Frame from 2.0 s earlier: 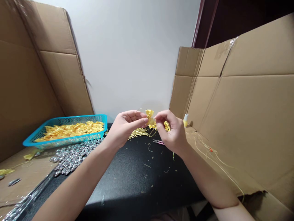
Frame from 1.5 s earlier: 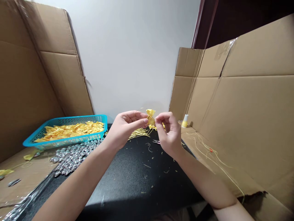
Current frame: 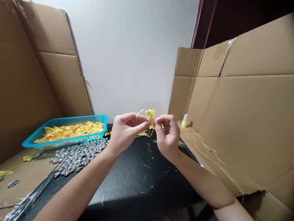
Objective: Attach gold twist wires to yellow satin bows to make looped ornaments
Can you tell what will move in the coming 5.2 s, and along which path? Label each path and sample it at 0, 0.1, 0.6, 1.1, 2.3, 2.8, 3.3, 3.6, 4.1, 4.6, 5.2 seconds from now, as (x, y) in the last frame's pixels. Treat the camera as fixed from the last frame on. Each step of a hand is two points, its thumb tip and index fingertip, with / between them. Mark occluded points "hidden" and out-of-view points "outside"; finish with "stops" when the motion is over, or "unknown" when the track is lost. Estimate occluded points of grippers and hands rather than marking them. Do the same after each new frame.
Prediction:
yellow satin bow with gold wire loop: (150, 117) (150, 117) (150, 116) (149, 117) (150, 120) (151, 117) (146, 115) (146, 116) (146, 122) (145, 124) (145, 125)
yellow thread with needle: (152, 132) (152, 132) (148, 131) (148, 133) (154, 132) (153, 130) (152, 124) (151, 126) (151, 135) (151, 130) (154, 122)
left hand: (151, 125)/(148, 124) (152, 125)/(148, 125) (152, 123)/(147, 123) (151, 123)/(150, 121) (151, 121)/(146, 121) (153, 124)/(146, 123) (148, 121)/(138, 119) (149, 121)/(140, 120) (151, 127)/(143, 123) (146, 127)/(140, 123) (146, 129)/(141, 123)
right hand: (156, 123)/(157, 122) (156, 122)/(157, 122) (156, 119)/(157, 121) (154, 121)/(157, 121) (156, 123)/(157, 122) (156, 125)/(157, 124) (154, 118)/(154, 120) (153, 119)/(152, 118) (150, 122)/(148, 124) (154, 116)/(154, 118) (165, 113)/(162, 108)

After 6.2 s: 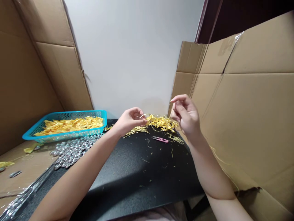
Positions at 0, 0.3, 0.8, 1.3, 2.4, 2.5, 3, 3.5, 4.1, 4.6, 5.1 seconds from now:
yellow satin bow with gold wire loop: (146, 118) (148, 116) (147, 113) (148, 113) (143, 110) (144, 111) (148, 112) (148, 114) (150, 114) (150, 112) (149, 116)
yellow thread with needle: (158, 126) (151, 127) (152, 125) (151, 124) (172, 103) (172, 103) (154, 130) (153, 130) (152, 126) stops
left hand: (148, 122)/(142, 117) (149, 118)/(141, 114) (149, 114)/(146, 119) (147, 113)/(143, 121) (144, 110)/(142, 117) (144, 110)/(142, 117) (147, 113)/(145, 120) (149, 115)/(144, 122) (147, 114)/(143, 121) (149, 116)/(146, 120) (148, 117)/(145, 123)
right hand: (176, 102)/(173, 103) (150, 117)/(155, 115) (151, 113)/(152, 115) (150, 113)/(153, 113) (214, 92)/(206, 92) (215, 93)/(205, 93) (157, 114)/(156, 113) (148, 115)/(153, 117) (151, 116)/(154, 113) (152, 114)/(154, 112) (153, 117)/(154, 121)

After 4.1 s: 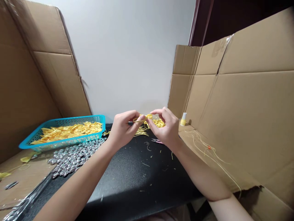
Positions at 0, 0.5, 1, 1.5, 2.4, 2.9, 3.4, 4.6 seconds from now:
yellow satin bow with gold wire loop: (147, 117) (147, 115) (146, 120) (146, 118) (138, 112) (140, 115) (133, 152) (129, 160)
yellow thread with needle: (149, 129) (148, 130) (149, 131) (148, 133) (163, 107) (157, 120) (141, 147) (131, 150)
left hand: (144, 117)/(140, 125) (145, 120)/(143, 124) (145, 121)/(143, 126) (144, 118)/(140, 127) (137, 113)/(136, 122) (139, 115)/(137, 123) (135, 150)/(129, 155) (132, 147)/(134, 154)
right hand: (148, 119)/(151, 117) (149, 118)/(151, 116) (151, 120)/(151, 124) (146, 122)/(151, 126) (199, 96)/(195, 100) (175, 110)/(174, 110) (138, 137)/(140, 137) (130, 143)/(130, 145)

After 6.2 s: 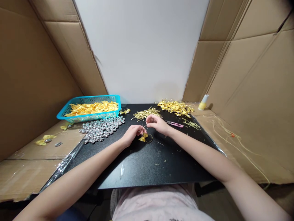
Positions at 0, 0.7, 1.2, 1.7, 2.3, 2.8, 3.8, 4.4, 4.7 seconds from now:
left hand: (142, 129)/(142, 135) (144, 134)/(141, 139) (145, 129)/(144, 136) (145, 125)/(148, 131) (147, 133)/(145, 136) (146, 134)/(144, 137) (149, 134)/(148, 137) (148, 135)/(146, 137) (147, 135)/(145, 138)
right hand: (147, 126)/(148, 122) (145, 126)/(149, 123) (144, 129)/(145, 128) (143, 129)/(145, 129) (146, 127)/(148, 127) (151, 122)/(153, 122) (148, 121)/(150, 122) (151, 118)/(153, 118) (151, 118)/(152, 118)

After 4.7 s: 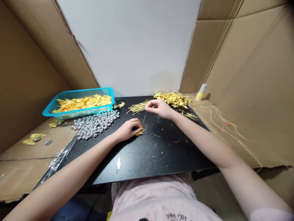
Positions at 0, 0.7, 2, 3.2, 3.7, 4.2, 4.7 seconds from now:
yellow satin bow with gold wire loop: (141, 131) (140, 131) (140, 131) (139, 130) (139, 131) (139, 132) (140, 123)
yellow thread with needle: (144, 118) (142, 118) (141, 117) (138, 114) (138, 116) (139, 114) (155, 108)
left hand: (143, 129)/(141, 131) (142, 128)/(140, 132) (142, 128)/(140, 132) (141, 128)/(140, 132) (139, 127)/(140, 131) (140, 131)/(140, 129) (141, 122)/(138, 119)
right hand: (145, 110)/(147, 110) (141, 100)/(144, 102) (137, 93)/(137, 95) (136, 88)/(135, 90) (136, 92)/(135, 94) (136, 92)/(135, 95) (168, 71)/(168, 78)

